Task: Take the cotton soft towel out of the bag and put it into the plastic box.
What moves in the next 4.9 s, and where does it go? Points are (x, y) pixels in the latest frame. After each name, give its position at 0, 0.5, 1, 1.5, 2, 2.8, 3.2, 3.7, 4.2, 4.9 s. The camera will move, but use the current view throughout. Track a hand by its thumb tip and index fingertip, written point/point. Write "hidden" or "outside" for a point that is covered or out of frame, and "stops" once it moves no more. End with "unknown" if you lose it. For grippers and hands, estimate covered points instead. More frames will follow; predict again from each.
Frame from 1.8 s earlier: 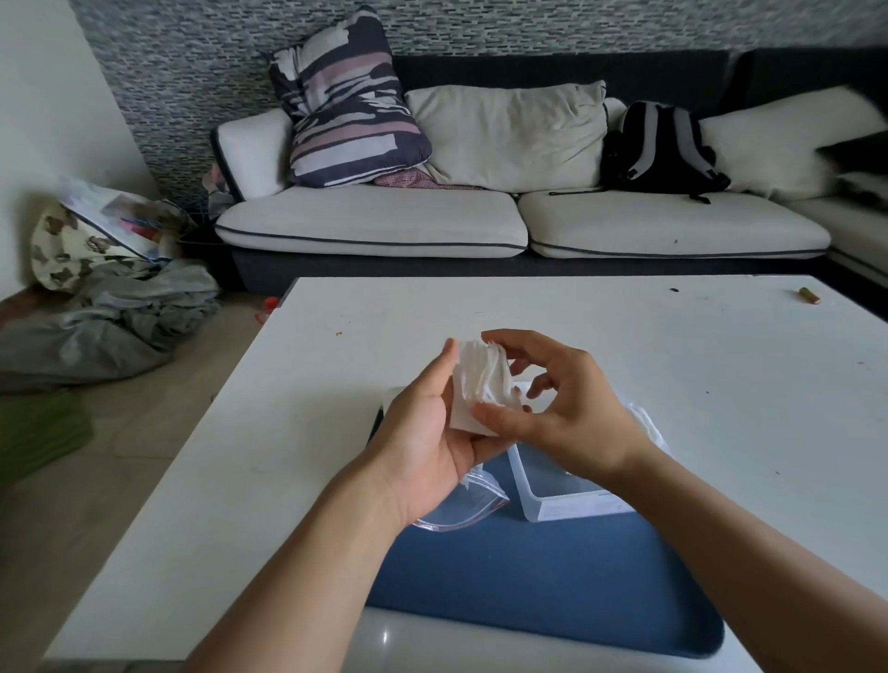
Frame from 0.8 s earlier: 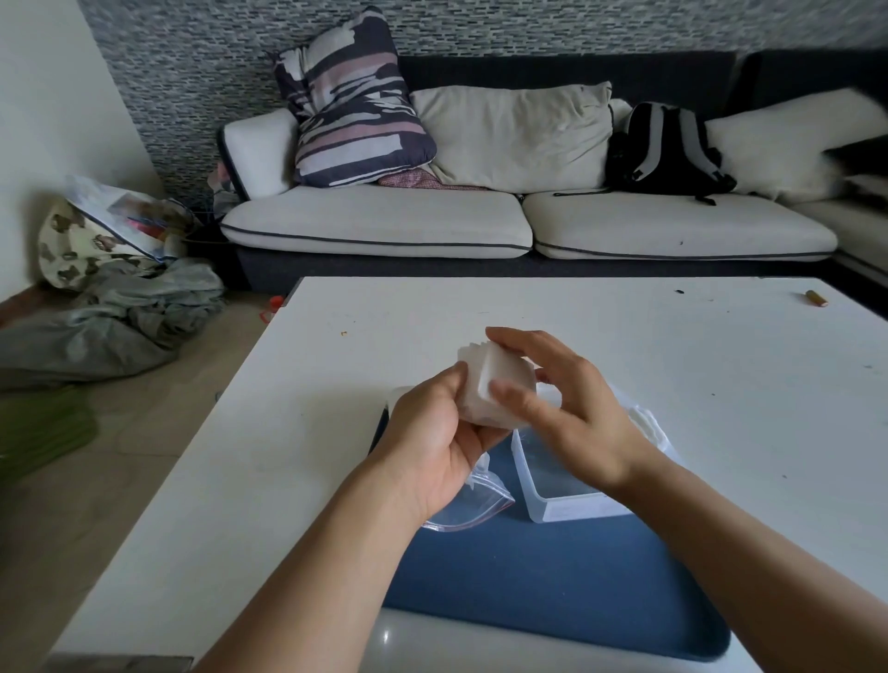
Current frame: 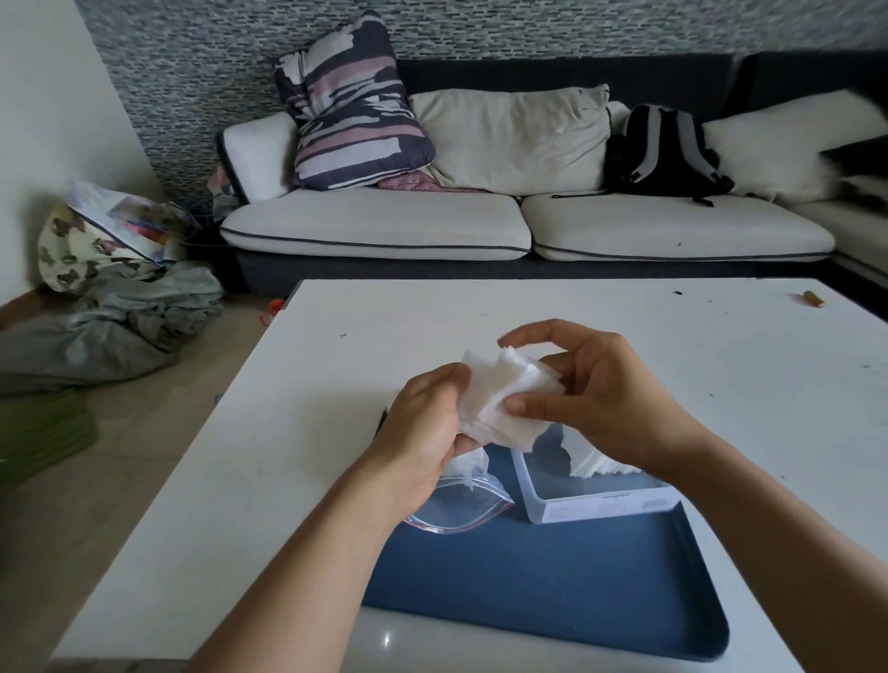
stack of white cotton towels: (506, 397) (513, 412) (518, 389) (527, 368) (530, 364) (525, 377) (527, 391) (554, 380) (567, 449) hidden
left hand: (461, 374)/(499, 379) (492, 393)/(528, 394) (484, 379)/(531, 365) (489, 371)/(524, 360) (484, 360)/(519, 357) (484, 347)/(521, 358) (524, 357)/(538, 369) (532, 375)/(512, 384) (571, 518)/(559, 486) (567, 515)/(559, 484)
right hand: (510, 406)/(506, 351) (506, 426)/(499, 358) (512, 392)/(516, 366) (537, 364)/(531, 341) (546, 356)/(532, 341) (516, 369)/(515, 355) (537, 324)/(523, 332) (554, 366)/(559, 387) (563, 429)/(589, 421) (544, 428)/(556, 458)

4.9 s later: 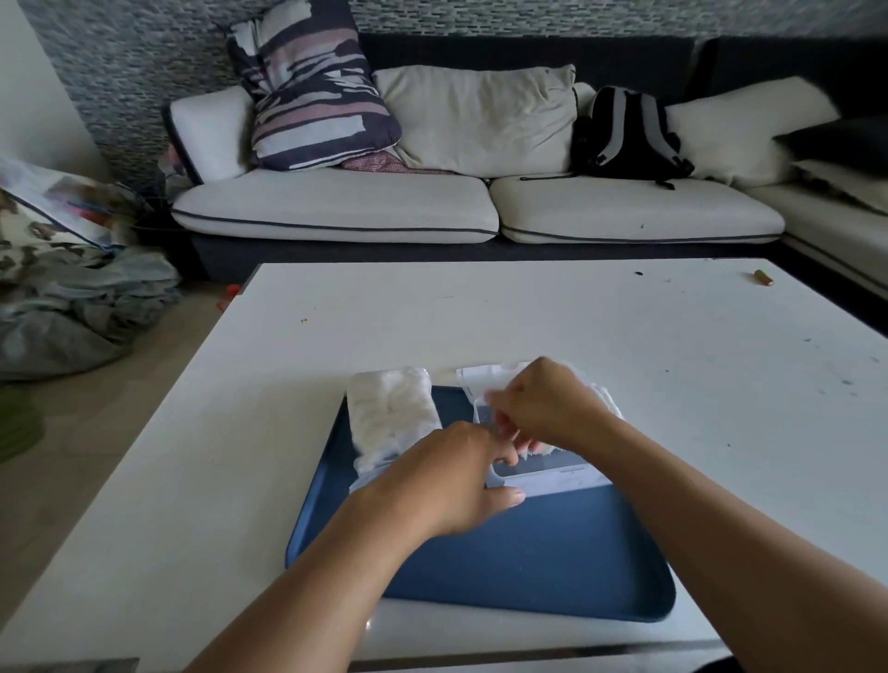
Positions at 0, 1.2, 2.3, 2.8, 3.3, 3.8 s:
stack of white cotton towels: hidden hidden (391, 428) (383, 437) (470, 362) (452, 379)
clear zip bag: (393, 423) (383, 402) (386, 415) (383, 413) (397, 460) (393, 487)
clear plastic box with hinged lid: (544, 447) (526, 442) stops
left hand: (522, 491)/(516, 461) (364, 394)/(350, 413) (370, 419)/(368, 428) (358, 435)/(382, 435) (378, 392)/(375, 372) (433, 338)/(450, 338)
right hand: (502, 407)/(513, 436) (428, 414)/(415, 402) (411, 439)/(397, 455) (373, 438)/(381, 432) (468, 360)/(444, 352) (449, 401)/(444, 369)

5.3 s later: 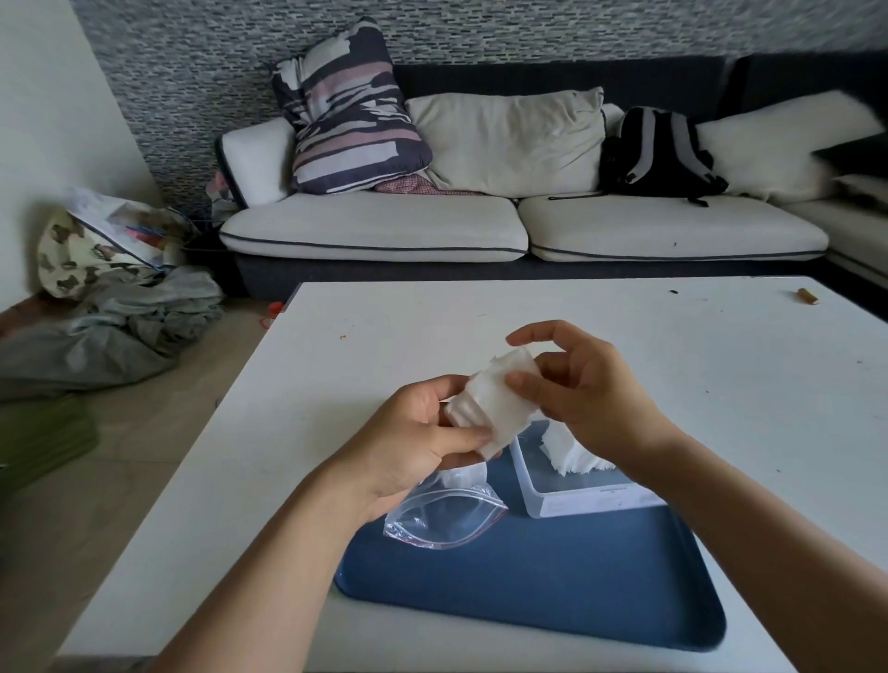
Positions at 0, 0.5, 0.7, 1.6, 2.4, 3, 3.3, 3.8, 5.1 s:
stack of white cotton towels: (495, 402) (496, 406) (498, 400) (494, 371) (603, 381) (557, 445) (552, 454) stops
clear zip bag: (447, 501) (447, 501) (447, 501) (447, 501) (447, 501) (447, 501) (447, 501) (455, 449) (450, 434)
left hand: (492, 437)/(501, 397) (474, 425)/(503, 405) (472, 414)/(501, 392) (504, 353)/(493, 375) (544, 403)/(524, 396) (564, 513)/(541, 491) (547, 509)/(534, 459) (429, 445)/(418, 458) (427, 432)/(422, 429)
right hand: (510, 374)/(510, 347) (504, 390)/(502, 366) (502, 384)/(499, 373) (490, 371)/(494, 355) (572, 369)/(592, 391) (557, 432)/(569, 424) (540, 381)/(568, 400) (472, 505)/(463, 527) (486, 446)/(454, 402)

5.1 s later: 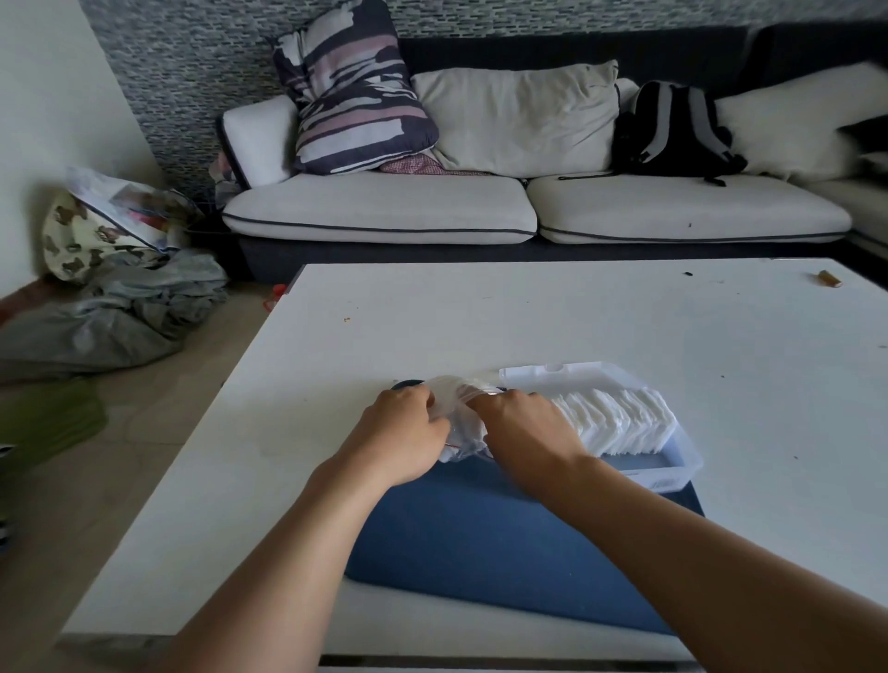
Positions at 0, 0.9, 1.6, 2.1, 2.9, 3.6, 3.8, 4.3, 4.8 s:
stack of white cotton towels: hidden (474, 420) (532, 381) (505, 425) (516, 403) (506, 375) (506, 377) (524, 362) (520, 365)
single white cotton towel: hidden hidden (465, 462) (455, 511) (456, 496) (482, 388) hidden hidden hidden
clear zip bag: (457, 416) (465, 411) (464, 443) (451, 465) (488, 498) stops
left hand: (432, 415)/(427, 412) (437, 417)/(439, 398) (445, 433)/(427, 401) (437, 477)/(387, 494) (460, 490)/(435, 493) (462, 385)/(494, 389) (453, 383)/(489, 403) (513, 407)/(519, 377) (503, 414)/(515, 376)
right hand: (493, 429)/(461, 385) (483, 453)/(478, 436) (541, 378)/(531, 379) (516, 414)/(517, 421) (528, 393)/(507, 395) (513, 362)/(495, 359) (517, 363)/(495, 362) (539, 356)/(511, 355) (535, 353)/(511, 358)

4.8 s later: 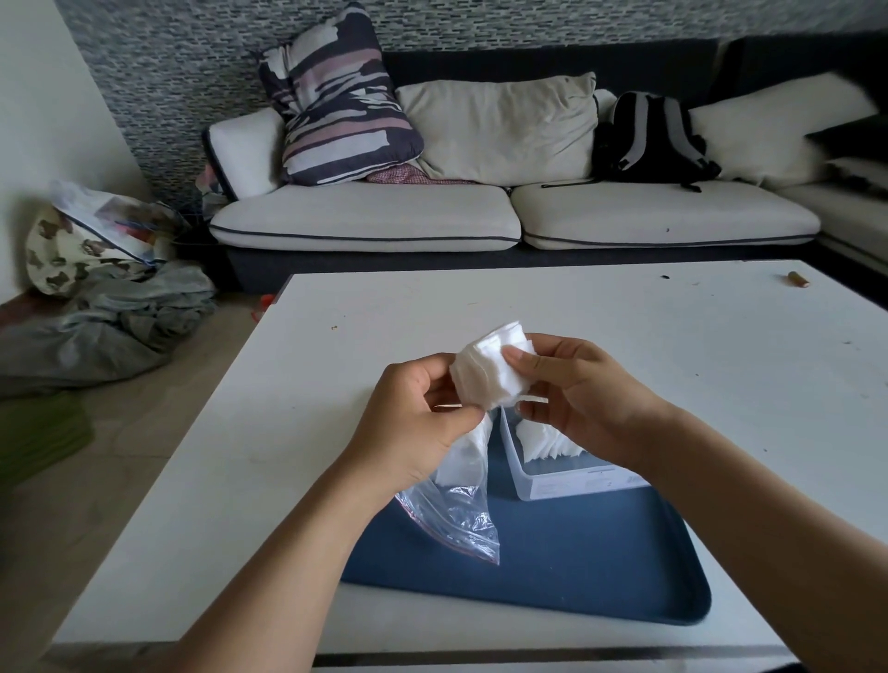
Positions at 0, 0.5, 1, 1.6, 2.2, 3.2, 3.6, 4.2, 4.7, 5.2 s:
stack of white cotton towels: (493, 366) (483, 368) (494, 368) (500, 372) (527, 363) (507, 425) (516, 423) stops
clear plastic box with hinged lid: (572, 455) (572, 455) (572, 455) (572, 455) (572, 455) (569, 424) (570, 425) (574, 441) (580, 439) (564, 453)
left hand: (480, 414)/(491, 378) (464, 401)/(485, 384) (477, 397)/(504, 372) (498, 354)/(529, 359) (516, 361)/(504, 346) (528, 472)/(528, 484) (538, 424)/(517, 393) (555, 450)/(529, 391) (565, 450)/(528, 372) (543, 450)/(535, 402)
right hand: (508, 355)/(487, 360) (494, 358)/(496, 352) (503, 362)/(503, 361) (474, 346)/(469, 342) (513, 347)/(508, 368) (515, 425)/(523, 433) (590, 410)/(589, 349) (530, 454)/(552, 398) (559, 438)/(563, 346) (550, 444)/(556, 396)

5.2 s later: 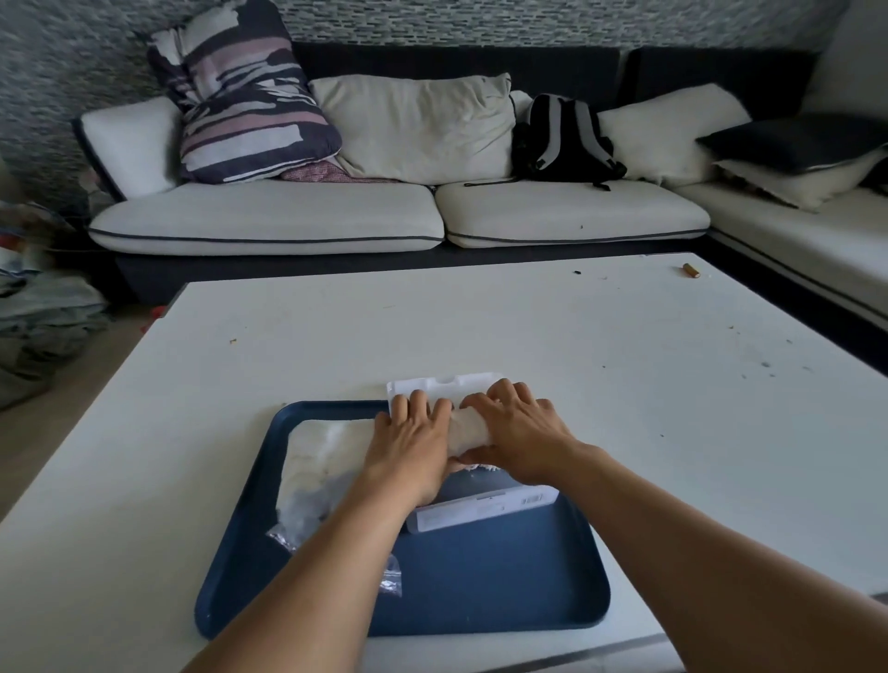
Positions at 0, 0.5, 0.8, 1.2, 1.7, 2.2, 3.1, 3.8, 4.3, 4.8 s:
thick stack of white cotton towels: hidden hidden hidden hidden hidden (306, 445) (329, 455) (416, 420) (384, 409) (405, 409)
clear zip bag: (325, 483) (325, 483) (308, 513) (317, 480) (309, 455) (320, 451) (338, 445) (334, 458) (254, 468) (254, 468)
clear plastic box with hinged lid: (472, 461) (444, 480) stops
left hand: (455, 458)/(446, 408) (351, 456)/(346, 387) (313, 546)/(262, 463) (292, 454)/(280, 463) (310, 435)/(298, 452) (272, 439)/(277, 449) (323, 427)/(338, 432) (285, 437)/(292, 437) (364, 326)/(398, 366) (398, 352)/(433, 368)
right hand: (459, 452)/(466, 400) (383, 481)/(358, 476) (356, 559)/(375, 582) (370, 494)/(354, 490) (341, 459)/(332, 471) (328, 472)/(357, 454) (326, 479)/(331, 443) (410, 450)/(391, 424) (352, 469)/(357, 386) (359, 440)/(374, 371)

